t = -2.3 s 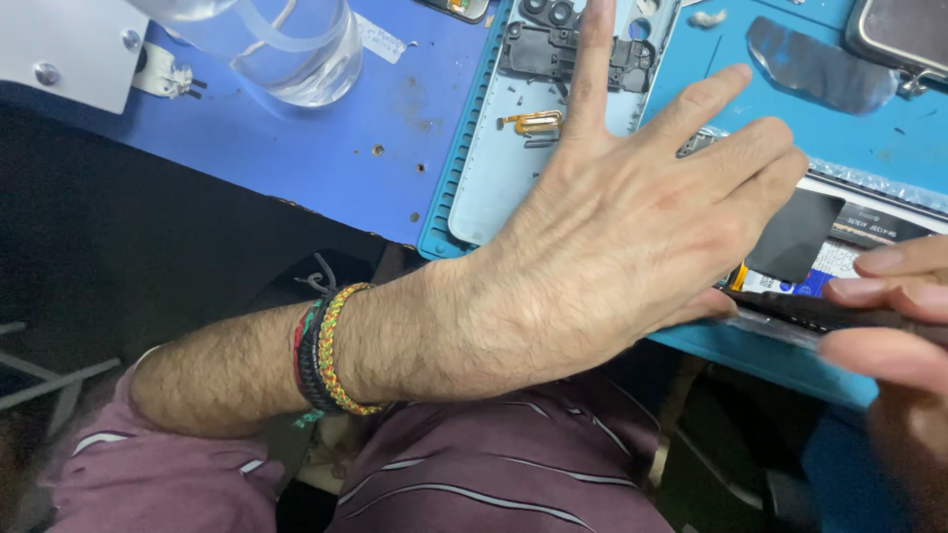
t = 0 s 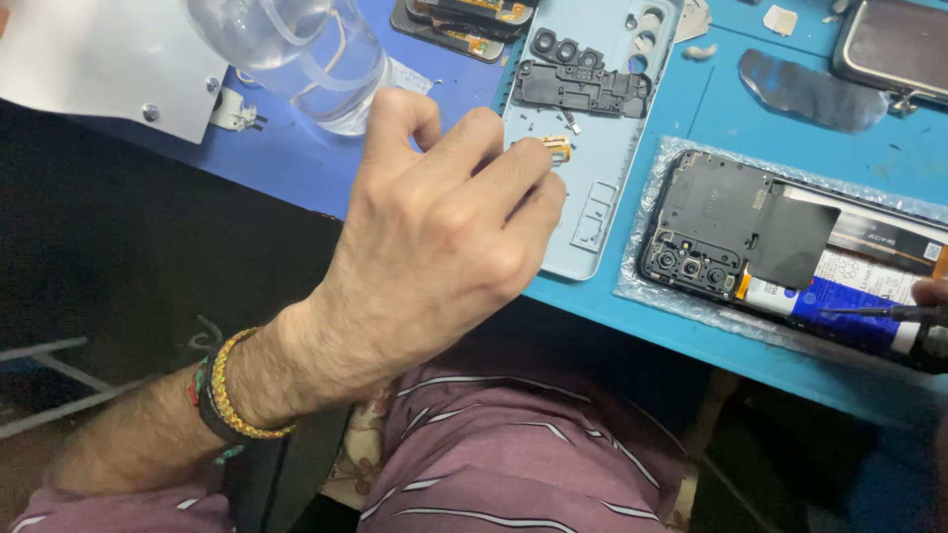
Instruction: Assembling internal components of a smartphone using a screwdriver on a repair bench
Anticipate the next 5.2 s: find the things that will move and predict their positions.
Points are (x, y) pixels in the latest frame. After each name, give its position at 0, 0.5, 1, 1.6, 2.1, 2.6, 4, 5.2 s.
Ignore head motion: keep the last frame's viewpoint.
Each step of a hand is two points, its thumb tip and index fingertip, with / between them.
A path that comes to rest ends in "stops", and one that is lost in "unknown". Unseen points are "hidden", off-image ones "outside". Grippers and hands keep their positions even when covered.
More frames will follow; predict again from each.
black precision screwdriver: hidden hidden (917, 187) (921, 165) (938, 167) outside (899, 242) (910, 264)
left hand: (505, 146)/(505, 222) (511, 138)/(514, 219) (748, 150)/(684, 171) (790, 153)/(744, 165) (835, 152)/(788, 162) (823, 169)/(820, 147) (773, 323)/(793, 177) (771, 265)/(748, 202)

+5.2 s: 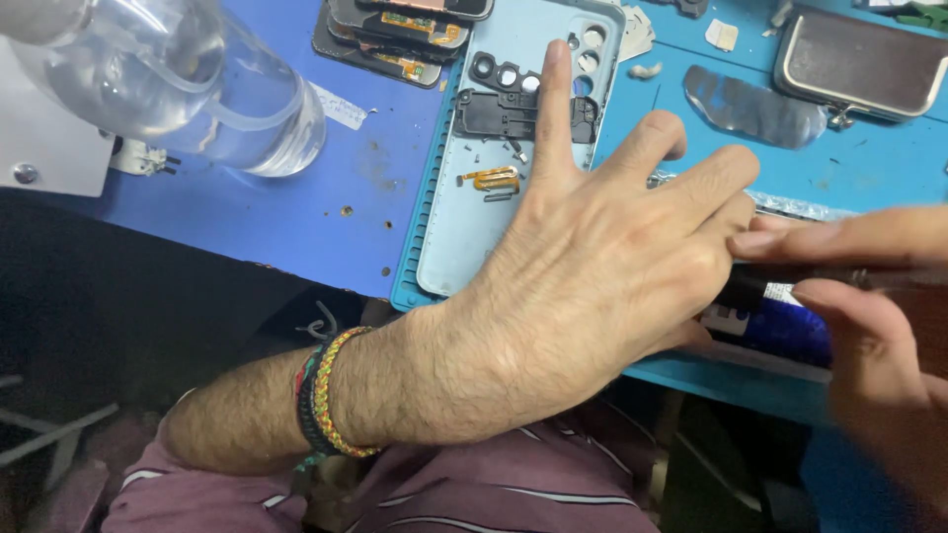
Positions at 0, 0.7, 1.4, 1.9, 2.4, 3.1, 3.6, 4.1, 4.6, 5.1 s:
black precision screwdriver: (852, 275) (863, 290) (860, 265) (857, 256) (854, 249) (823, 215) (800, 213) (806, 216) (802, 237) (788, 225)
left hand: (720, 285)/(694, 226) (711, 327)/(692, 215) (713, 326)/(705, 208) (442, 173)/(469, 212) (489, 215)/(472, 305) (581, 191)/(636, 232) (640, 222)/(620, 246) (648, 223)/(628, 240) (567, 202)/(580, 262) (635, 317)/(593, 266)
right hand: (855, 310)/(798, 271) (782, 279)/(818, 276) (807, 276)/(783, 272) unknown

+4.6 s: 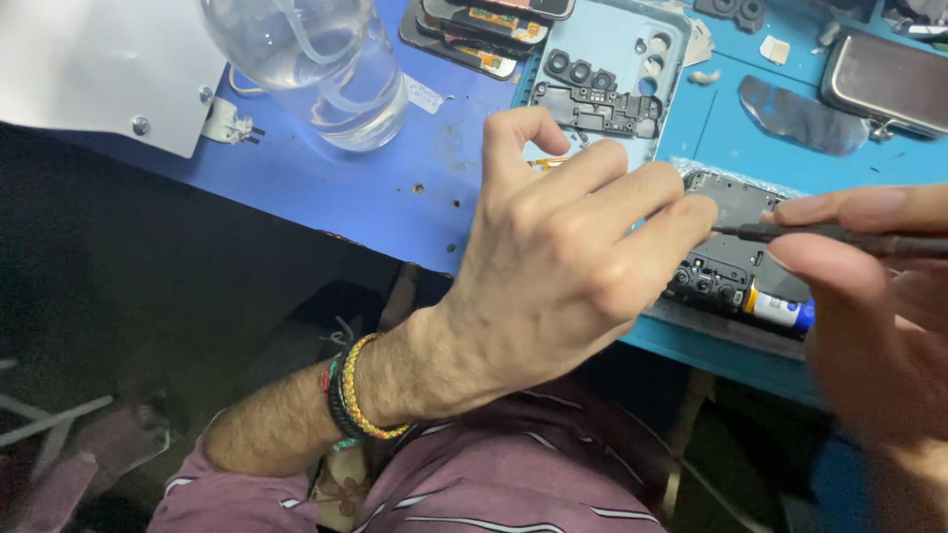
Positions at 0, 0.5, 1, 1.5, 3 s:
black precision screwdriver: (847, 238) (837, 225) (816, 211) (818, 247) (820, 240)
left hand: (654, 182)/(659, 240) (691, 303)/(661, 249) (706, 315)/(728, 154) (721, 322)/(748, 204) (717, 323)/(765, 192)
right hand: (807, 217)/(841, 219) (753, 204)/(759, 237) (838, 207)/(792, 166) (790, 241)/(760, 283) (772, 226)/(756, 228)

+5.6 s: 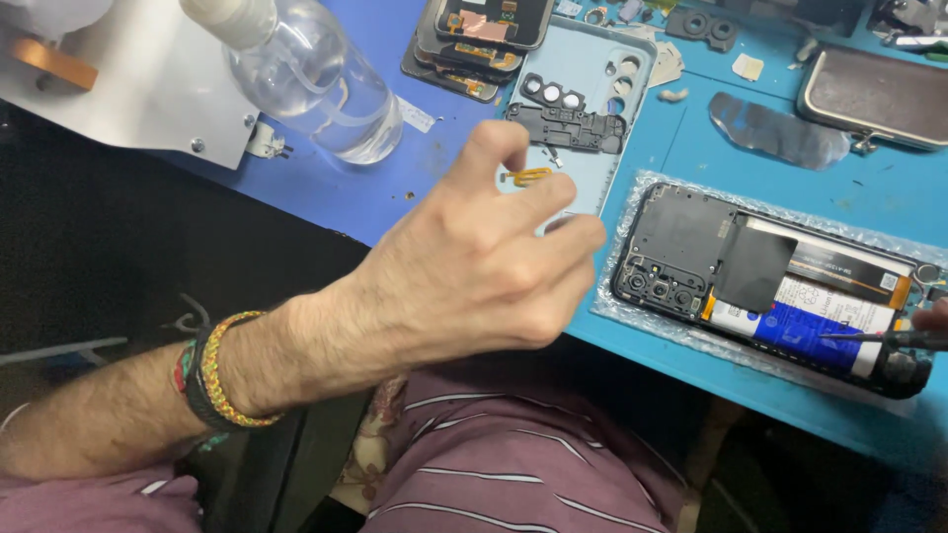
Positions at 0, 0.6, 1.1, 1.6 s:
left hand: (559, 217)/(527, 280) (584, 145)/(547, 176) (675, 240)/(659, 248) (673, 244)/(652, 254)

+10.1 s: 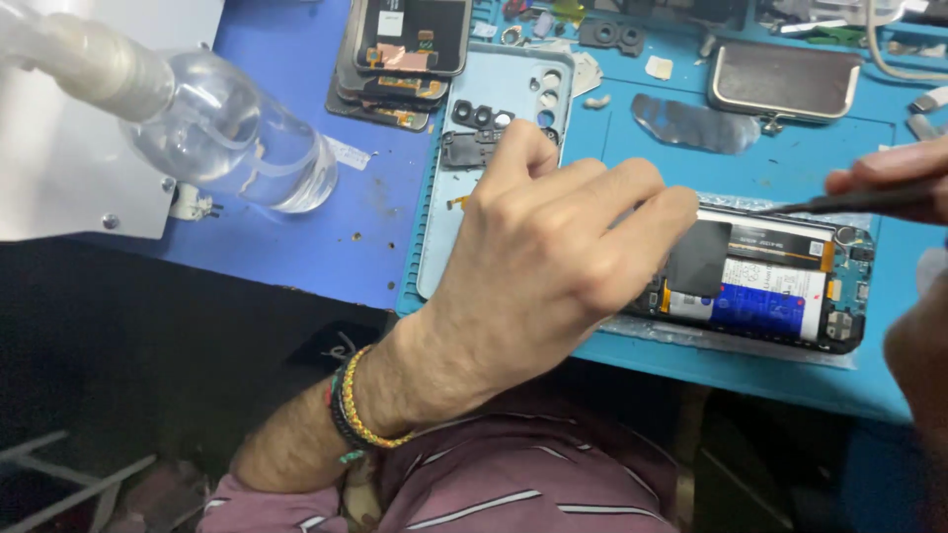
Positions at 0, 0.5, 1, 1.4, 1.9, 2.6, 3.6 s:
black precision screwdriver: (867, 198) (833, 178) (839, 183) (824, 159) (808, 164) (793, 173) (801, 176)
left hand: (626, 169)/(644, 229) (699, 170)/(672, 203) (707, 171)/(675, 209) (580, 227)/(644, 223) (609, 219)/(649, 220) (675, 329)/(640, 193) (671, 324)/(642, 202)
right hand: outside/(871, 174) (868, 177)/(840, 185) (854, 162)/(800, 234) (762, 131)/(756, 161) (723, 152)/(746, 187) (773, 161)/(751, 202) (755, 149)/(732, 187)

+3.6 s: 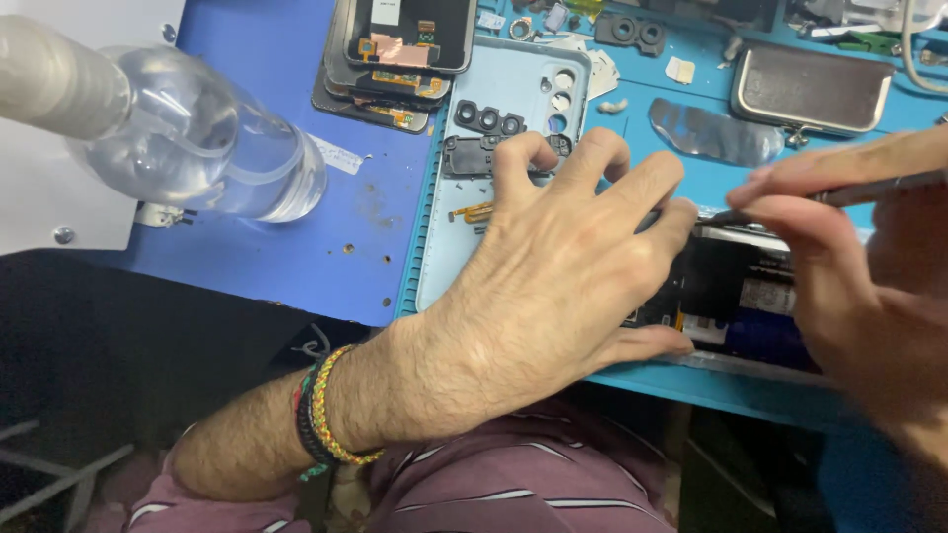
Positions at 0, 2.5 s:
left hand: (680, 346)/(658, 220) (536, 256)/(506, 314)

